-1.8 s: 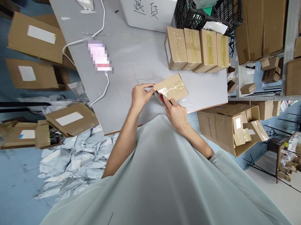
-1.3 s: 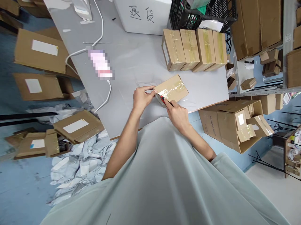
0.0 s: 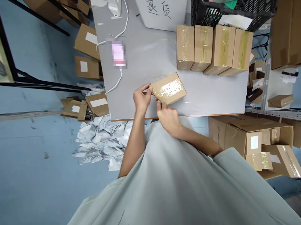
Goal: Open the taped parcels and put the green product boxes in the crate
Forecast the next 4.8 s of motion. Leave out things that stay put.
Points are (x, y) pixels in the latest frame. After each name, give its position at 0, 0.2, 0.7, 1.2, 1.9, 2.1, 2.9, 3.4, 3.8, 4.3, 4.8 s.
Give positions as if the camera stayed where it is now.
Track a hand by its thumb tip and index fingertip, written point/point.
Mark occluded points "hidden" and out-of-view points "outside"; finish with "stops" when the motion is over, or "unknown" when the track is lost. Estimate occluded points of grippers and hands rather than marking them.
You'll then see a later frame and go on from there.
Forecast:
small taped cardboard parcel: (169, 89) (169, 90) (173, 91) (173, 92) (174, 95) (174, 95) (174, 96) (177, 95) (183, 99) (176, 101) (177, 100)
red and black utility knife: (157, 99) (162, 106) (194, 99) (196, 99) (189, 93) (189, 92) (194, 103) (210, 98) (205, 98) (191, 95) (173, 103)
left hand: (153, 88)/(151, 83) (151, 87)/(151, 83) (166, 90)/(161, 80) (184, 104)/(183, 87) (186, 104)/(186, 90) (187, 103)/(187, 89) (184, 106)/(184, 91) (188, 107)/(187, 78) (174, 113)/(165, 88) (167, 110)/(159, 93) (166, 108)/(161, 94)
right hand: (163, 111)/(159, 102) (168, 115)/(163, 108) (195, 106)/(196, 96) (198, 107)/(197, 97) (194, 106)/(188, 94) (193, 105)/(188, 93) (199, 115)/(193, 104) (208, 102)/(209, 100) (203, 100)/(204, 103) (193, 100)/(192, 96) (174, 105)/(174, 102)

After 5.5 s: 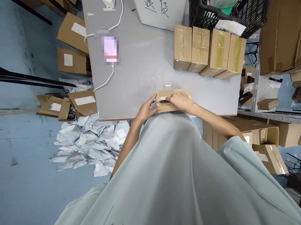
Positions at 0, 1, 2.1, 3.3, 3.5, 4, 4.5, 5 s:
small taped cardboard parcel: (173, 101) (174, 101) (190, 98) (193, 98) stops
red and black utility knife: (167, 99) (199, 100) (205, 110) (187, 104) (186, 104) (183, 102) (185, 108) (194, 111)
left hand: (162, 108)/(156, 93) (160, 109)/(156, 93) (187, 99)/(194, 78) (184, 91)/(179, 89) (184, 91)/(180, 89) (179, 91)/(180, 89) (178, 91)/(180, 90) (184, 101)/(182, 94)
right hand: (169, 102)/(168, 101) (202, 101)/(199, 100) (203, 110)/(200, 108) (188, 109)/(187, 99) (187, 109)/(186, 99) (183, 109)/(183, 100) (188, 117)/(187, 107) (195, 118)/(196, 108)

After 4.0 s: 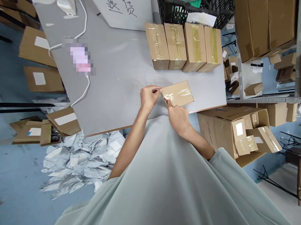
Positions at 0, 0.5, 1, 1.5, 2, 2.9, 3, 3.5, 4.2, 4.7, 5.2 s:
small taped cardboard parcel: (177, 94) (178, 96) (178, 95) (177, 94) (177, 96) (173, 101) (172, 102) (167, 107) stops
red and black utility knife: (167, 101) (170, 107) (180, 108) (176, 108) (174, 108) (188, 95) (187, 96) (174, 98) (172, 95) (172, 94) (174, 95)
left hand: (162, 90)/(162, 89) (160, 91)/(163, 89) (167, 99)/(164, 93) (171, 114)/(165, 99) (168, 107)/(163, 99) (159, 96)/(161, 95) (159, 94)/(158, 96) (162, 90)/(161, 92) stops
right hand: (167, 108)/(167, 99) (174, 115)/(172, 105) (182, 115)/(182, 105) (178, 114)/(177, 104) (176, 114)/(175, 105) (191, 98)/(189, 96) (188, 101)/(187, 100) (177, 103)/(175, 98) (177, 98)/(177, 97) (176, 97)/(175, 96) (183, 98)/(180, 99)

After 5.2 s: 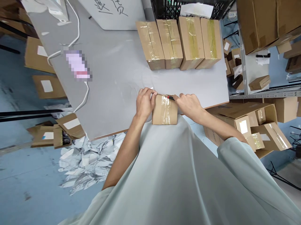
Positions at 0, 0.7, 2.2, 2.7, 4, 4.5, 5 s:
small taped cardboard parcel: (165, 110) (165, 109) (169, 101) (164, 99) (165, 97) (166, 100) (166, 100)
red and black utility knife: (170, 97) (178, 93) (188, 96) (183, 88) (146, 110) (148, 116) (152, 121)
left hand: (155, 93)/(157, 95) (155, 91)/(157, 93) (161, 106)/(155, 94) (148, 95)/(146, 91) (149, 98)/(147, 94) stops
right hand: (180, 100)/(177, 100) (177, 93)/(179, 99) (183, 97)/(187, 98) (179, 91)/(182, 92) (160, 113)/(158, 106) (164, 122)/(162, 115) (168, 126)/(164, 115)

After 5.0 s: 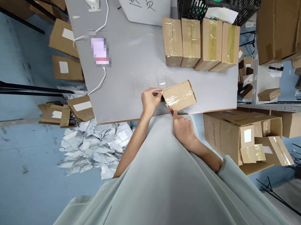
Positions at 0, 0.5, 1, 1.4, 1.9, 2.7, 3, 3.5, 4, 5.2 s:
small taped cardboard parcel: (179, 96) (178, 96) (179, 96) (170, 93) (170, 97) (170, 98) (171, 101) (171, 99) (170, 99) (169, 96)
red and black utility knife: (171, 111) (189, 95) (200, 91) (193, 96) (197, 97) stops
left hand: (162, 92)/(163, 89) (162, 94)/(162, 87) (158, 94)/(159, 96) (171, 81)/(176, 77) (157, 106)/(156, 99) (157, 108)/(157, 109) (162, 113)/(156, 112) (161, 103)/(153, 92) (149, 102)/(152, 101) (168, 99)/(167, 91)
right hand: (178, 120)/(175, 110) (191, 110)/(187, 97) (195, 98)/(194, 91) (189, 96)/(188, 95) (196, 100)/(195, 95) (187, 105)/(186, 105) (182, 111)/(187, 110) (180, 101)/(184, 97) (191, 101)/(189, 98) (174, 101)/(176, 93)

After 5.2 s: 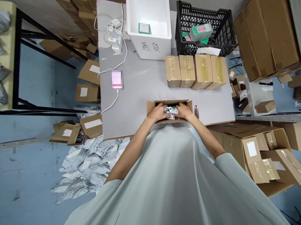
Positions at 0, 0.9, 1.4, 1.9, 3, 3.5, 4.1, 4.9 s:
small taped cardboard parcel: (170, 112) (171, 115) (171, 114) (169, 116) (156, 117) (156, 117) (164, 116) (123, 120)
long green product box: hidden (173, 111) (172, 112) (172, 113) (131, 97) (132, 99) (137, 98) (137, 98)
right hand: (175, 116)/(176, 109) (178, 111)/(176, 110) (176, 112)/(171, 105) (181, 113)/(176, 109) (152, 103)/(149, 86) (141, 96)/(139, 87) (185, 121)/(184, 124) (153, 117)/(157, 123)

